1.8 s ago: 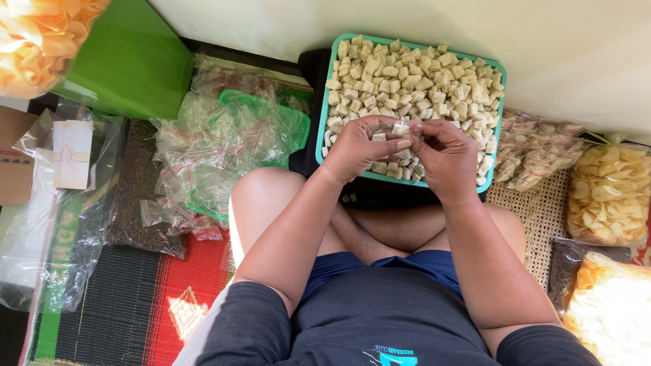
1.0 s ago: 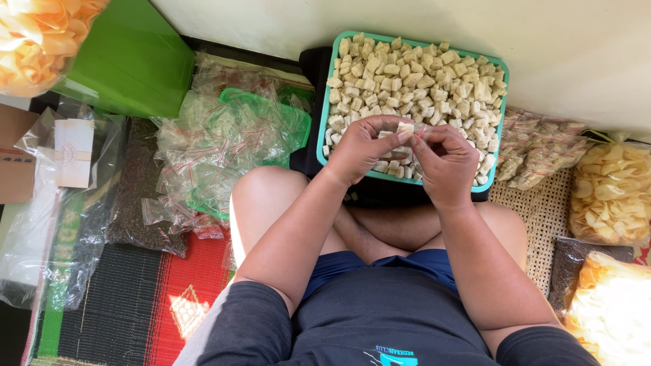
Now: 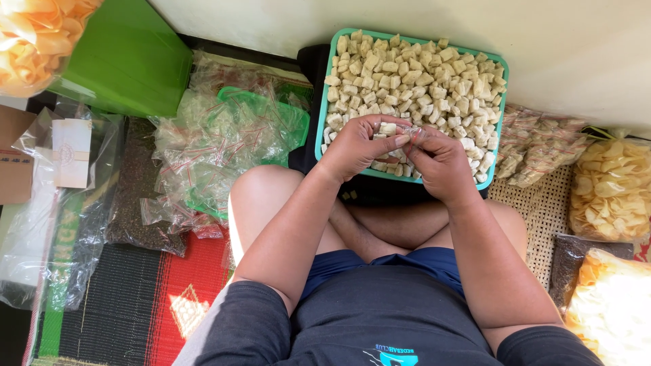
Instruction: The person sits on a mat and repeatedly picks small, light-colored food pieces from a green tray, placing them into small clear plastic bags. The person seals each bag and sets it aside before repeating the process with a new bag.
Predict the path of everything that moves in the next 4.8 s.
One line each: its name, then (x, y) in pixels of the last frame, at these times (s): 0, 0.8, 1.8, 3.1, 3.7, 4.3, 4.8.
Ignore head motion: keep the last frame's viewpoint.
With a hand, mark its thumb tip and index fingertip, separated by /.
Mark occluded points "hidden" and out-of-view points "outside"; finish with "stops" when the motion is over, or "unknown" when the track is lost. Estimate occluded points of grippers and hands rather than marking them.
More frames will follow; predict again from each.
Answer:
small clear zip bag with red stripe: (398, 136) (403, 134) (364, 100) (364, 101) (383, 118) (396, 129) (394, 134)
small pale food cube: (388, 128) (397, 120) (341, 92) (342, 92) (362, 106) (377, 115) (380, 116)
small pale food cube: hidden hidden hidden (407, 138) (417, 125) (404, 130) (394, 141)
left hand: (407, 137)/(408, 125) (398, 128)/(395, 123) (343, 94)/(349, 80) (343, 95)/(347, 82) (366, 109)/(370, 96) (381, 120)/(387, 107) (384, 121)/(389, 109)
right hand: (399, 142)/(397, 136) (407, 136)/(408, 127) (401, 142)/(399, 128) (405, 140)/(404, 131) (426, 127)/(429, 120) (404, 132)/(411, 124) (401, 142)/(401, 137)

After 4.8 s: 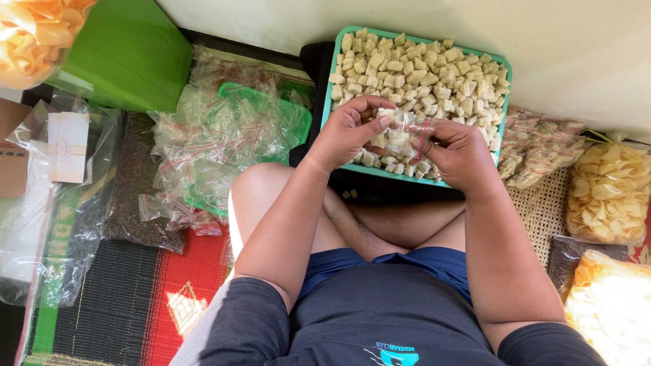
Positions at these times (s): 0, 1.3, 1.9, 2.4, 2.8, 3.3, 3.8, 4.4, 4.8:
small clear zip bag with red stripe: (400, 132) (365, 100) (369, 102) (368, 101) (377, 109) (394, 122) (400, 134) (400, 130) (391, 125)
small pale food cube: (386, 114) (342, 87) (345, 88) (344, 89) (354, 94) (374, 107) (389, 116) (386, 113) (378, 110)
small pale food cube: (399, 139) (360, 112) (362, 114) (361, 115) (369, 120) (385, 133) (396, 144) hidden hidden
small pale food cube: hidden hidden hidden hidden (421, 117) (418, 124) (406, 124) (400, 126) (390, 121)
left hand: (389, 119)/(395, 106) (343, 89)/(346, 78) (348, 92)/(351, 81) (345, 91)/(348, 79) (357, 96)/(360, 86) (376, 111)/(380, 101) (392, 121)/(394, 111) (389, 118)/(391, 109) (388, 116)/(387, 101)
right hand: (406, 141)/(406, 136) (376, 161)/(377, 152) (389, 147)/(384, 135) (374, 159)/(374, 154) (426, 122)/(431, 117) (422, 128)/(429, 125) (411, 134)/(419, 126) (411, 136)/(410, 138) (406, 132)/(401, 129)

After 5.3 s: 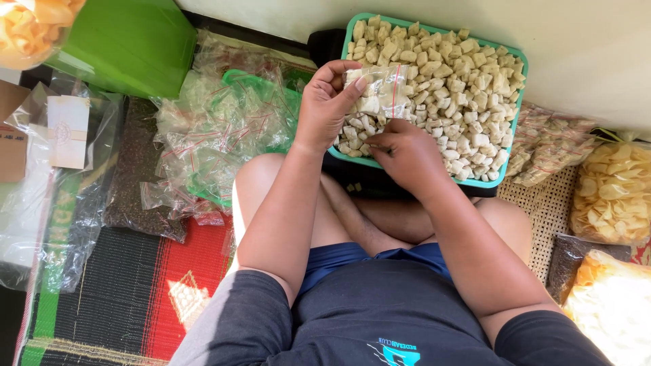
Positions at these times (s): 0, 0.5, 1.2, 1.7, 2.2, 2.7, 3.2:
small clear zip bag with red stripe: (377, 90) (372, 88) (373, 89) (396, 104) (407, 117) (415, 126) (413, 130)
small pale food cube: (354, 77) (348, 76) (349, 76) (373, 88) (389, 99) (394, 109) (396, 118)
small pale food cube: hidden hidden hidden (434, 109) (425, 119) stops
left hand: (364, 82)/(359, 68) (358, 80)/(353, 68) (359, 80)/(355, 67) (383, 94)/(376, 77) (397, 106)/(395, 88) (410, 117)/(403, 97) (413, 127)/(413, 104)
right hand: (371, 147)/(365, 141) (356, 146)/(355, 139) (383, 123)/(391, 132) (440, 111)/(439, 93) (427, 118)/(432, 111) (430, 115)/(437, 110) (429, 117)/(438, 114)

